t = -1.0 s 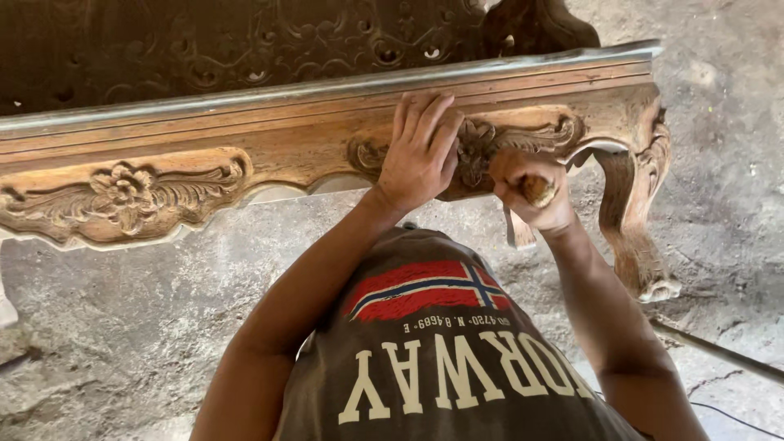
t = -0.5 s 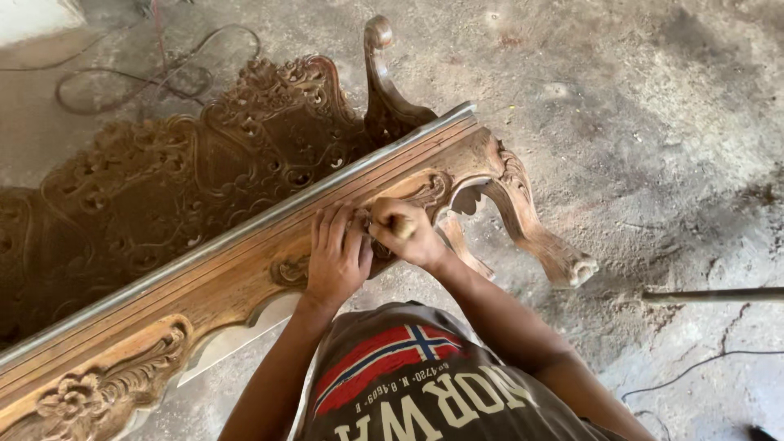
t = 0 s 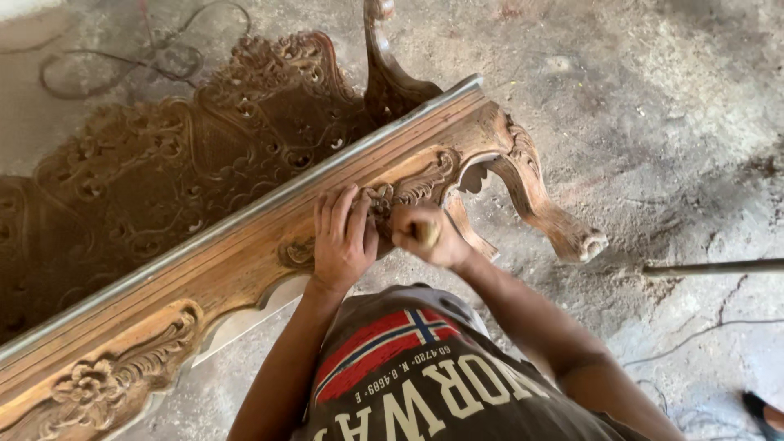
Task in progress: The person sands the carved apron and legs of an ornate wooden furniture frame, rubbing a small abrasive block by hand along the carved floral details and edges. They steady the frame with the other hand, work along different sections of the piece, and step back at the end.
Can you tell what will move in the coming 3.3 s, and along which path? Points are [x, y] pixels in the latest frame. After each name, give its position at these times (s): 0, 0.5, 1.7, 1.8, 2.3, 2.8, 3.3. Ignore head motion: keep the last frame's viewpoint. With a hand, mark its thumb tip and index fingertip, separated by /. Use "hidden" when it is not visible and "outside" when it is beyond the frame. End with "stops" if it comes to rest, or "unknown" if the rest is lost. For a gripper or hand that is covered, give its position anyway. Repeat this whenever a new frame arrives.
wooden-handled chisel: [420, 230] [400, 206] [358, 171] [373, 169] stops
left hand: [369, 222]/[363, 197] [367, 218]/[361, 195] [351, 209]/[334, 182] [349, 212]/[333, 186] [776, 278]/outside outside outside
right hand: [383, 231]/[393, 233] [381, 219]/[394, 219] [354, 195]/[360, 162] [375, 200]/[382, 169] [571, 172]/[581, 147] [624, 174]/[628, 152] [622, 153]/[623, 129]

